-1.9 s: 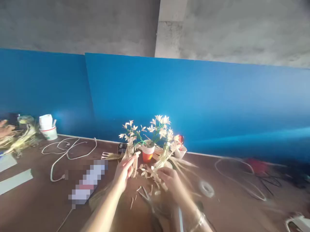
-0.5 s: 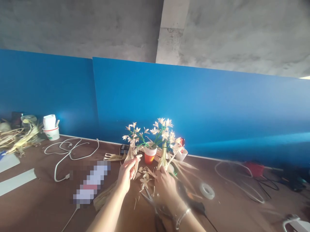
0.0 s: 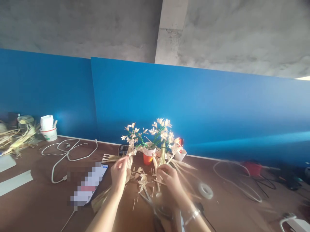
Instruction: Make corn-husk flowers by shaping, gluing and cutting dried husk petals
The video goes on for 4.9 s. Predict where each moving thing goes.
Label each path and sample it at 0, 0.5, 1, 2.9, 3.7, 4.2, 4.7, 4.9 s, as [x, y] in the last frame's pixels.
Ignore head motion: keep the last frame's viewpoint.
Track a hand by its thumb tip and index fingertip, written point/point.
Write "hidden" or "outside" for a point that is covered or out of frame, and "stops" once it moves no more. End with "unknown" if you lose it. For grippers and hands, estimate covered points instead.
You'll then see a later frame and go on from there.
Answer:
scissors: [151, 205] [151, 205] [151, 205] [151, 205] [151, 205] [154, 210] [160, 208] [154, 189]
small corn husk piece: [155, 165] [160, 170] [147, 164] [152, 175] [151, 175] [149, 169] [147, 168] [150, 169]
left hand: [128, 158]/[129, 158] [133, 163]/[132, 169] [153, 173]/[152, 175] [153, 173]/[152, 173] [157, 178]/[153, 176] [145, 164]/[138, 173] [142, 163]/[139, 170] [144, 165]/[139, 176]
right hand: [158, 170]/[158, 173] [162, 168]/[163, 172] [151, 176]/[151, 174] [158, 178]/[156, 182] [158, 175]/[162, 185] [156, 216]/[152, 209] [152, 210]/[153, 204] [144, 192]/[147, 192]

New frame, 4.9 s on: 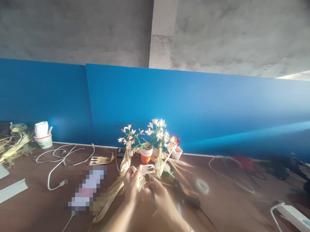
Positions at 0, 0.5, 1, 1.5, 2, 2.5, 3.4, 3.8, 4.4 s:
scissors: [152, 187] [152, 185] [152, 186] [153, 187] [153, 188] [165, 182] [153, 182] [152, 185] [152, 185]
small corn husk piece: [147, 169] [150, 171] [149, 171] [149, 171] [149, 171] [152, 178] [143, 172] stops
left hand: [142, 165]/[137, 176] [145, 168]/[139, 178] [145, 168]/[139, 179] [145, 168]/[139, 179] [144, 168]/[138, 179] [158, 181]/[153, 182] [144, 164]/[141, 171] stops

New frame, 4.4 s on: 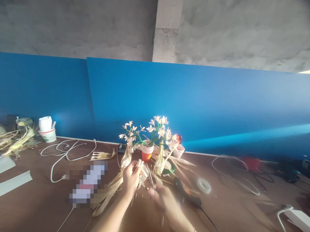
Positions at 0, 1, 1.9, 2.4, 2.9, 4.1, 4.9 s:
scissors: [152, 182] [154, 185] [153, 189] stops
right hand: [147, 187]/[151, 197] [147, 192]/[151, 197] [150, 200]/[152, 204] [150, 203]/[153, 204] [148, 206]/[152, 206] [148, 205]/[151, 203] [149, 200]/[151, 204]

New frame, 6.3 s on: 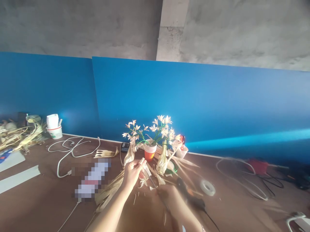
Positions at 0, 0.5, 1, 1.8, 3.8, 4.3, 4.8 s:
left hand: [147, 160]/[145, 166] [146, 161]/[145, 165] [147, 161]/[147, 166] [146, 160]/[147, 169] [149, 164]/[145, 171] [151, 165]/[146, 172] [152, 166]/[148, 173]
right hand: [151, 195]/[152, 199] [151, 194]/[153, 199] [150, 193]/[153, 198] [150, 194]/[153, 196] [159, 201]/[161, 206] stops

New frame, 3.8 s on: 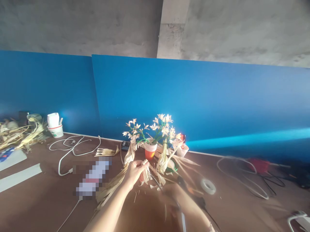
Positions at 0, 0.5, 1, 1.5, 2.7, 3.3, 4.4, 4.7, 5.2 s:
scissors: [159, 185] [160, 185] [160, 185] [160, 185] [160, 183] [170, 181] [158, 183] [157, 181] [158, 180]
small corn husk piece: [146, 170] [146, 171] [146, 171] [147, 171] [146, 169] [154, 173] [148, 167] [149, 167] [151, 168]
left hand: [150, 162]/[146, 170] [151, 163]/[146, 170] [152, 164]/[148, 172] [151, 163]/[149, 169] [149, 161]/[146, 167] [161, 174]/[160, 175] [148, 158]/[146, 165] [150, 161]/[150, 167] [151, 162]/[151, 167]
right hand: [159, 200]/[161, 204] [159, 198]/[162, 204] [159, 199]/[163, 204] [159, 199]/[162, 204] [159, 196]/[161, 200] [160, 177]/[164, 175] [150, 192]/[155, 193] [151, 189]/[154, 193] [153, 186]/[154, 192]

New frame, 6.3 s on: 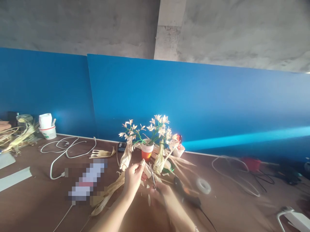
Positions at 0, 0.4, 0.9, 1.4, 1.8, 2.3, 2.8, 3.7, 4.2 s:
scissors: [154, 181] [154, 181] [154, 182] [155, 183] [155, 185] [154, 187] stops
left hand: [146, 162]/[147, 168] [146, 162]/[147, 169] [147, 161]/[146, 168] [146, 161]/[146, 168] [146, 162]/[146, 168] [147, 165]/[145, 172] [146, 163]/[143, 172] [147, 164]/[141, 174] [146, 164]/[141, 174]
right hand: [148, 189]/[151, 194] [147, 188]/[151, 193] [147, 189]/[152, 194] [148, 190]/[152, 194] [150, 193]/[154, 199] [151, 196]/[155, 202] [151, 199]/[155, 205] [152, 193]/[154, 204] [150, 197]/[154, 204]

